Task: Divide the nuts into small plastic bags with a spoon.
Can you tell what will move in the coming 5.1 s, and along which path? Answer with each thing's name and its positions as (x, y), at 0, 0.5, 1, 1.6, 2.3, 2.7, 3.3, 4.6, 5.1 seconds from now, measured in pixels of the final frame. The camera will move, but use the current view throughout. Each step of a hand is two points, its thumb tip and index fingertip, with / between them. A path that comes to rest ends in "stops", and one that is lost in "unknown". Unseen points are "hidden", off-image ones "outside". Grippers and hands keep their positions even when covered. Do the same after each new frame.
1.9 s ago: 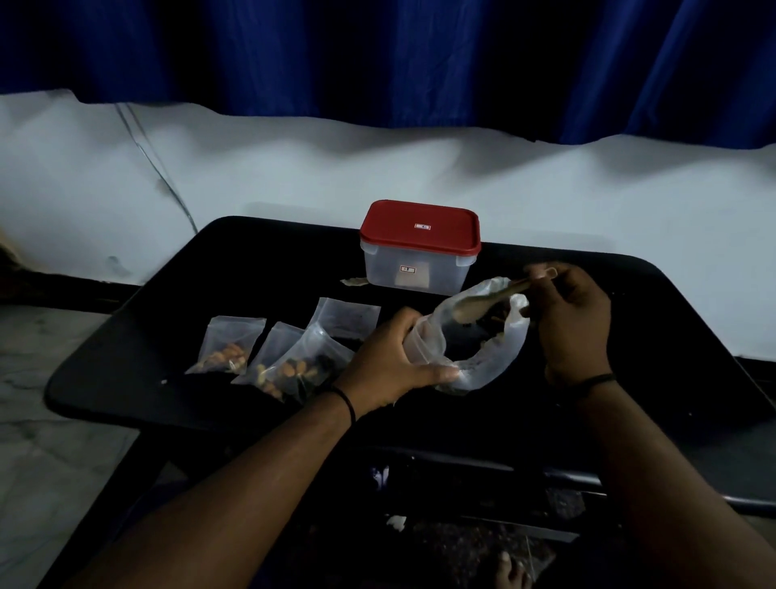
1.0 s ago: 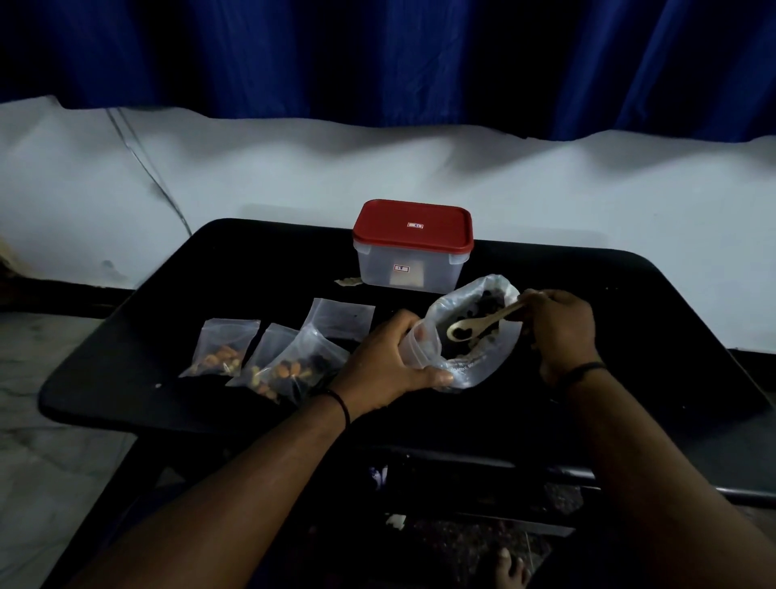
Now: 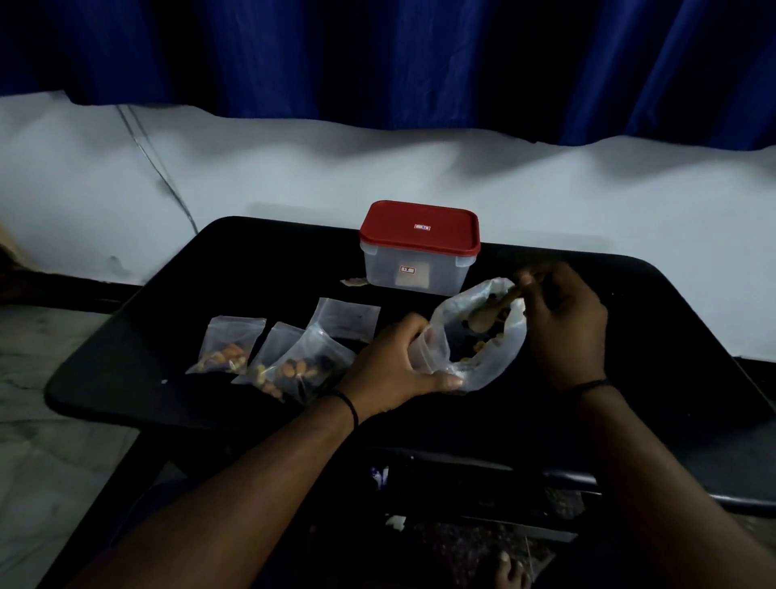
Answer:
wooden spoon: (500, 304) (489, 336) (501, 319) (499, 323) (498, 319) (453, 309) (498, 317) (488, 326) (493, 327)
left hand: (463, 375)/(434, 340) (465, 379)/(431, 347) (462, 372)/(434, 341) (458, 371)/(430, 341) (460, 371)/(433, 339) (460, 361)/(437, 325) stops
right hand: (527, 276)/(521, 277) (513, 311)/(506, 316) (536, 302)/(528, 302) (531, 293)/(525, 297) (537, 294)/(527, 297) (473, 284)/(463, 283) (526, 288)/(520, 294) (513, 306)/(508, 313) (522, 309)/(517, 314)

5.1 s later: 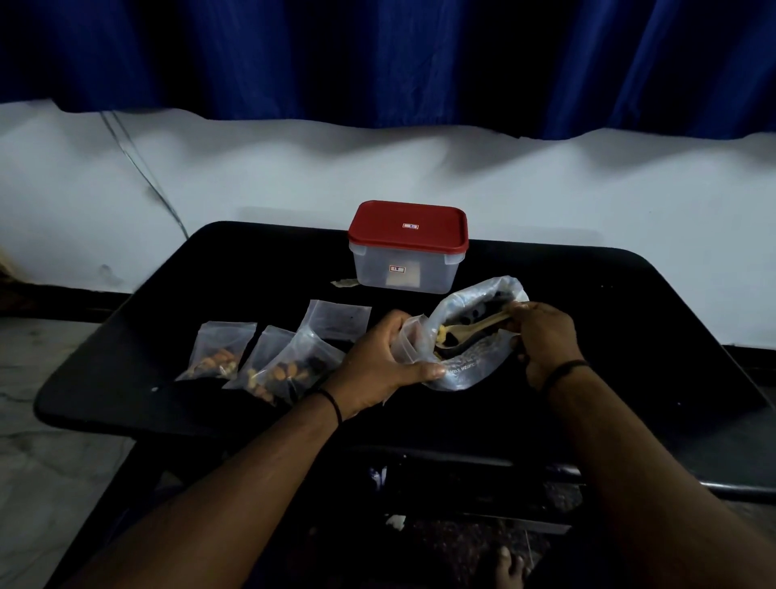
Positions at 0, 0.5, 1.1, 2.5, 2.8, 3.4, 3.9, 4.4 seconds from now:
wooden spoon: (483, 323) (487, 317) (433, 301) hidden hidden (488, 306) (466, 321) (472, 311)
small clear zip bag: (412, 344) (412, 341) (407, 338) (432, 359) (438, 364) (433, 358) (427, 355) (427, 354)
left hand: (444, 368)/(422, 326) (442, 363)/(422, 323) (440, 351)/(418, 315) (456, 373)/(429, 347) (459, 375)/(433, 352) (445, 355)/(430, 347) (443, 364)/(423, 342) (442, 361)/(420, 343)
right hand: (511, 305)/(506, 309) (521, 301)/(511, 301) (452, 276)/(442, 275) (514, 290)/(511, 279) (491, 288)/(497, 286) (502, 265)/(501, 278) (468, 292)/(464, 290) (483, 282)/(479, 285)

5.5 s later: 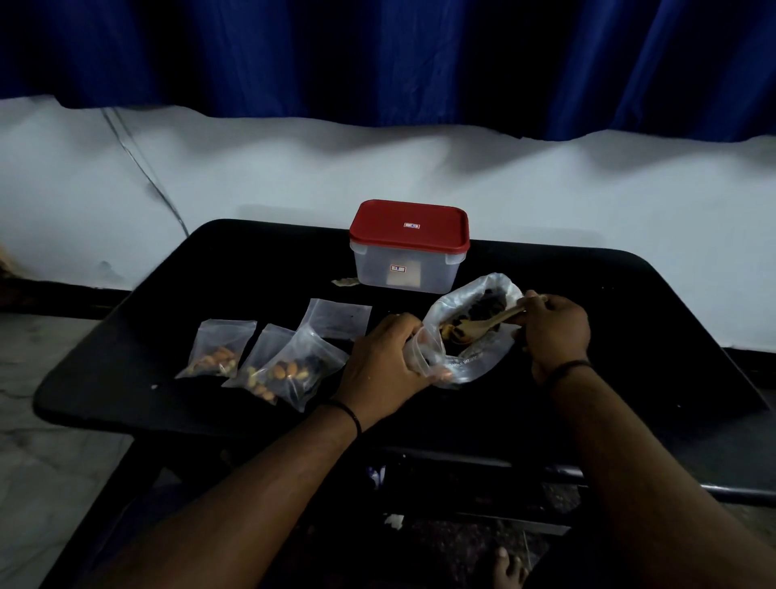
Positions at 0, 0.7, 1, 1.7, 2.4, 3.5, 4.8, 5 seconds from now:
wooden spoon: (495, 319) (488, 322) (483, 302) (481, 285) (480, 320) (443, 309) (485, 320) (497, 316)
left hand: (449, 370)/(419, 342) (449, 370)/(419, 342) (452, 365)/(421, 336) (449, 361)/(417, 332) (447, 370)/(419, 339) (455, 361)/(427, 325) (450, 370)/(419, 341) (452, 370)/(421, 340)
right hand: (527, 292)/(515, 310) (528, 296)/(510, 304) (529, 277)/(510, 284) (524, 257)/(507, 265) (510, 293)/(499, 307) (459, 277)/(443, 281) (514, 295)/(503, 304) (532, 295)/(522, 300)

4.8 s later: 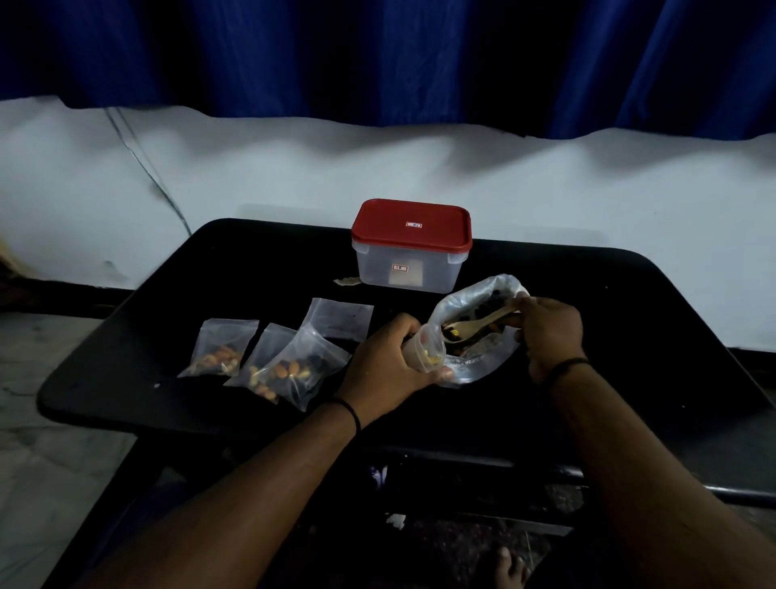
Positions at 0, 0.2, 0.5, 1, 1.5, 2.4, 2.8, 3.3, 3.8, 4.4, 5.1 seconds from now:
wooden spoon: (487, 319) (499, 316) (479, 302) (478, 277) (492, 325) (506, 315) stops
small clear zip bag: (424, 351) (425, 350) (422, 347) (409, 329) (371, 318) (413, 325) (404, 337) (373, 342) (338, 355) (338, 375) (347, 367)
small clear zip bag: (339, 319) (339, 319) (339, 319) (339, 319) (339, 319) (339, 319) (339, 319) (339, 319) (339, 319) (305, 313) (381, 303)
left hand: (452, 370)/(421, 340) (454, 369)/(423, 340) (455, 364)/(425, 333) (443, 340)/(420, 321) (375, 280)/(401, 292) (406, 296)/(413, 294) (395, 303)/(403, 306) (362, 297)/(367, 309) (334, 318)/(332, 328) (334, 343)/(329, 333) (336, 329)/(336, 326)
right hand: (517, 295)/(505, 303) (535, 294)/(525, 300) (518, 262)/(503, 274) (522, 247)/(501, 253) (515, 304)/(514, 315) (443, 295)/(444, 310) (423, 301)/(423, 312) (413, 310)/(411, 320) (375, 324)/(373, 339) (360, 313)/(364, 296) (419, 322)/(424, 326)

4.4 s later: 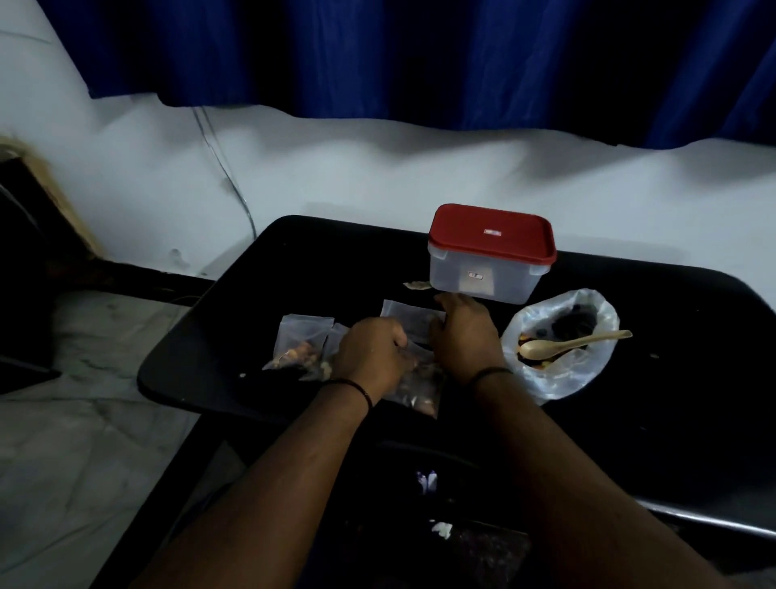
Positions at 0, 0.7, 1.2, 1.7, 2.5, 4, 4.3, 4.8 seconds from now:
small clear zip bag: (417, 381) (423, 372) (405, 360) stops
small clear zip bag: (411, 321) (562, 330) (684, 368) (654, 454) (705, 408) (647, 400) (654, 389) (660, 420)
left hand: (411, 348)/(405, 338) (415, 335)/(414, 331) (504, 334)/(509, 336) (493, 356)/(499, 362) (536, 361)/(531, 347) (503, 354)/(483, 379) (521, 363)/(505, 364) (540, 397)/(531, 323)
right hand: (435, 320)/(438, 303) (510, 336)/(517, 341) (569, 354)/(573, 354) (577, 351)/(578, 356) (536, 360)/(533, 373) (546, 353)/(546, 361) (561, 345)/(559, 353) (546, 355)/(544, 374)

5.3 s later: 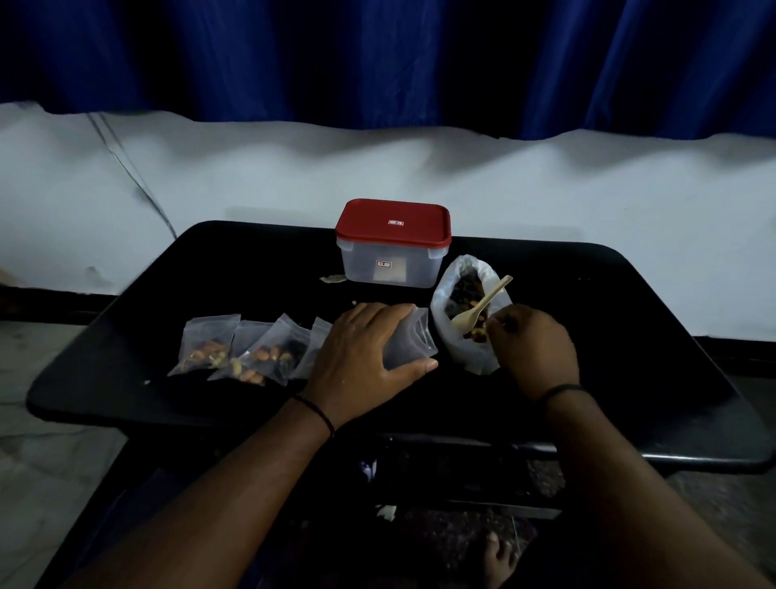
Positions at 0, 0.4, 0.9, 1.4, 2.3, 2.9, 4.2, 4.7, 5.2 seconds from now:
wooden spoon: (481, 305) (481, 305) (479, 305) (499, 290) (491, 301) (501, 302) (450, 273) (486, 300) (495, 301)
small clear zip bag: (409, 339) (418, 349) (439, 357) (443, 357) (438, 366) (429, 350) (410, 323) (421, 333) (418, 328)
left hand: (434, 359)/(410, 301) (443, 366)/(420, 324) (458, 373)/(448, 329) (458, 371)/(453, 331) (459, 384)/(454, 334) (449, 358)/(445, 324) (426, 325)/(416, 302) (439, 341)/(429, 317) (437, 336)/(425, 314)
right hand: (490, 318)/(487, 329) (494, 311)/(490, 323) (492, 284)/(494, 296) (496, 283)/(505, 286) (497, 284)/(500, 282) (532, 281)/(527, 276) (478, 264)/(472, 257) (511, 285)/(508, 288) (526, 293)/(521, 293)

